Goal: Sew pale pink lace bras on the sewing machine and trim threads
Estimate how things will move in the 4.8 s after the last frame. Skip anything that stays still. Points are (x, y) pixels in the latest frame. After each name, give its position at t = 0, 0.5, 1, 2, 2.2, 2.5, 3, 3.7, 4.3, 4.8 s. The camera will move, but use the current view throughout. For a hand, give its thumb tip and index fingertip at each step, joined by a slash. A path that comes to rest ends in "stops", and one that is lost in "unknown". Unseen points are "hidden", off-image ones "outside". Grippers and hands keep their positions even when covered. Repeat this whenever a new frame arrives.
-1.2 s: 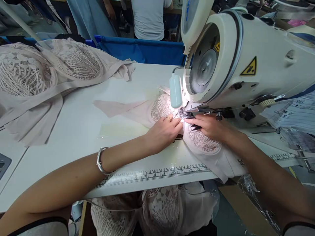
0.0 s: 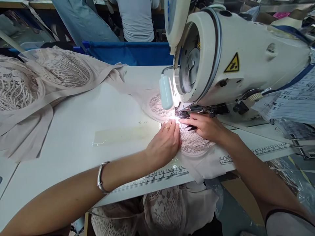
pale pink lace bra: (178, 125) (175, 125) (172, 128) (164, 128) (163, 129) (162, 127) (160, 123) (158, 118) (156, 113) (151, 105)
thread snips with black blades: (192, 128) (191, 128) (189, 129) (194, 132) (193, 132) (194, 134) (193, 133) (193, 133) (198, 136) (196, 131)
left hand: (180, 137)/(178, 124) (167, 127)/(176, 121) (161, 122)/(173, 119) (175, 127)/(175, 130) (173, 125)/(172, 127) (171, 127)/(171, 132) (169, 125)/(175, 125) (175, 128)/(171, 124) (173, 132)/(179, 130) (164, 122)/(175, 124)
right hand: (195, 124)/(179, 120) (196, 126)/(178, 120) (194, 127)/(179, 121) (194, 124)/(180, 128) (195, 124)/(179, 126) (191, 124)/(180, 128) (190, 125)/(179, 128) (187, 127)/(180, 129) (189, 127)/(186, 134) (198, 124)/(185, 128)

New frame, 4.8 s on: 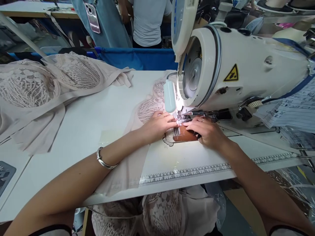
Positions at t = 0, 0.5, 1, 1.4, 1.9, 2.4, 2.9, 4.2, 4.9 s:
pale pink lace bra: (155, 108) (152, 103) (152, 100) stops
pale pink lace bra: (57, 83) (57, 83) (49, 88) (45, 89) hidden (173, 191) (169, 206) (161, 206) (162, 197)
thread snips with black blades: (197, 135) (197, 135) (209, 154) (207, 156) (251, 185) (192, 188) (186, 172) (167, 188) (173, 182)
left hand: (167, 124)/(177, 128) (165, 119)/(175, 123) (61, 98)/(46, 85) (44, 114)/(41, 105) unknown
right hand: (200, 129)/(187, 132) (200, 128)/(187, 132) (207, 147)/(193, 150) (201, 154)/(194, 154) (211, 165)/(203, 180) (175, 181)/(175, 190) (173, 168)/(179, 176) (162, 187)/(174, 199) (161, 181)/(178, 193)

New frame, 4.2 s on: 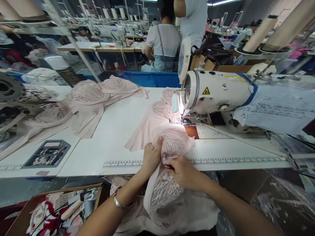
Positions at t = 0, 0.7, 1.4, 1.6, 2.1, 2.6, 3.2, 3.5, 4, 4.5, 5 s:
pale pink lace bra: (166, 165) (168, 161) (194, 149) (196, 147) (193, 150) (193, 150) (193, 151) (192, 151) (193, 151) (190, 148) (185, 139)
thread snips with black blades: (170, 167) (174, 162) (202, 143) (198, 130) (191, 131) (187, 135) (185, 137) (185, 137) (185, 136) (187, 135) (185, 129)
left hand: (165, 135)/(157, 151) (160, 135)/(158, 140) (188, 156)/(194, 145) (187, 152)/(193, 142) (185, 142)/(183, 129) (186, 145)/(184, 134) (186, 143)/(184, 128) (186, 143)/(185, 129) (186, 143)/(183, 128) (179, 139)/(183, 137) (178, 133)/(177, 135)
right hand: (166, 167)/(175, 174) (166, 161)/(178, 169) (197, 145)/(207, 151) (196, 130)/(196, 134) (187, 130)/(189, 134) (187, 130)/(185, 130) (189, 134)/(182, 128) (189, 134)/(183, 127) (189, 133)/(182, 127) (190, 134)/(182, 128) (187, 127)/(184, 130)

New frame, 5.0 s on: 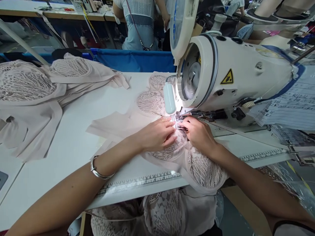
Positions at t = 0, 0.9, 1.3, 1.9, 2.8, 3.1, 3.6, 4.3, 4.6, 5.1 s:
pale pink lace bra: (150, 100) (150, 100) (150, 100) (150, 100) (150, 100) (150, 100) (148, 96) (95, 78) stops
pale pink lace bra: (186, 147) (184, 144) (182, 142) (184, 138) (184, 136) (183, 133) stops
thread snips with black blades: (183, 128) (191, 137) (190, 135) (191, 134) (195, 140) (193, 134) (202, 126) (149, 139) (143, 111) (144, 112)
left hand: (175, 136)/(173, 137) (183, 144)/(176, 143) (181, 144)/(177, 137) (182, 143)/(180, 133) (183, 143)/(180, 131) (181, 139)/(178, 128) (163, 110)/(165, 108) (22, 29)/(79, 37) (27, 31)/(75, 36) (5, 17)/(77, 35)
right hand: (185, 126)/(182, 129) (196, 136)/(180, 124) (195, 132)/(179, 125) (196, 129)/(180, 126) (196, 131)/(183, 131) (197, 130)/(181, 128) (195, 125)/(193, 119) (144, 121)/(145, 145) (144, 98)/(144, 103) (145, 99)/(145, 105)

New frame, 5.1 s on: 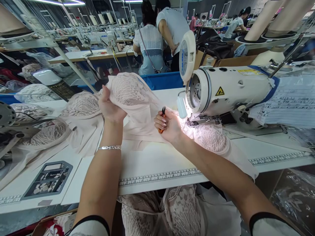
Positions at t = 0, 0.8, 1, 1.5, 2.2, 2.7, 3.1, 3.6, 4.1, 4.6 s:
pale pink lace bra: (132, 97) (157, 156) (172, 192) outside outside outside hidden outside outside outside
thread snips with black blades: (162, 119) (193, 134) (201, 176) outside (242, 205) outside outside outside (243, 235) outside
right hand: (163, 110)/(164, 114) (180, 130)/(176, 149) (184, 188)/(202, 186) outside (244, 220)/(240, 214) outside outside outside/(217, 233) (235, 220)/(229, 228) (254, 230)/outside

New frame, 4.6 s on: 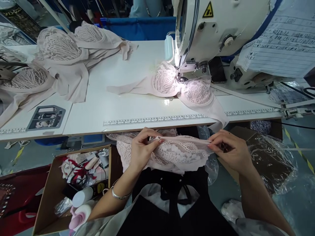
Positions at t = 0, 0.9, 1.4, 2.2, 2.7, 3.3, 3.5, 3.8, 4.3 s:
pale pink lace bra: (176, 152) (199, 156) (196, 156) (199, 155) (206, 154) (205, 153) (204, 153) (203, 153) (202, 152)
thread snips with black blades: (224, 147) (264, 137) (232, 142) (237, 138) (256, 130) (240, 130) (236, 129) (227, 133) (215, 134)
left hand: (164, 138)/(161, 138) (187, 162)/(185, 144) (198, 141)/(194, 148) (199, 138)/(195, 144) (219, 135)/(212, 139) (226, 136)/(216, 139) (223, 134)/(215, 137) (220, 135)/(213, 137) (213, 136)/(211, 140)
right hand: (207, 143)/(212, 149) (226, 144)/(231, 149) (210, 148)/(214, 140) (215, 138)/(218, 141) (235, 126)/(225, 134) (215, 129)/(216, 133) (214, 129)/(218, 133) (223, 127)/(212, 133) (211, 136)/(216, 135)

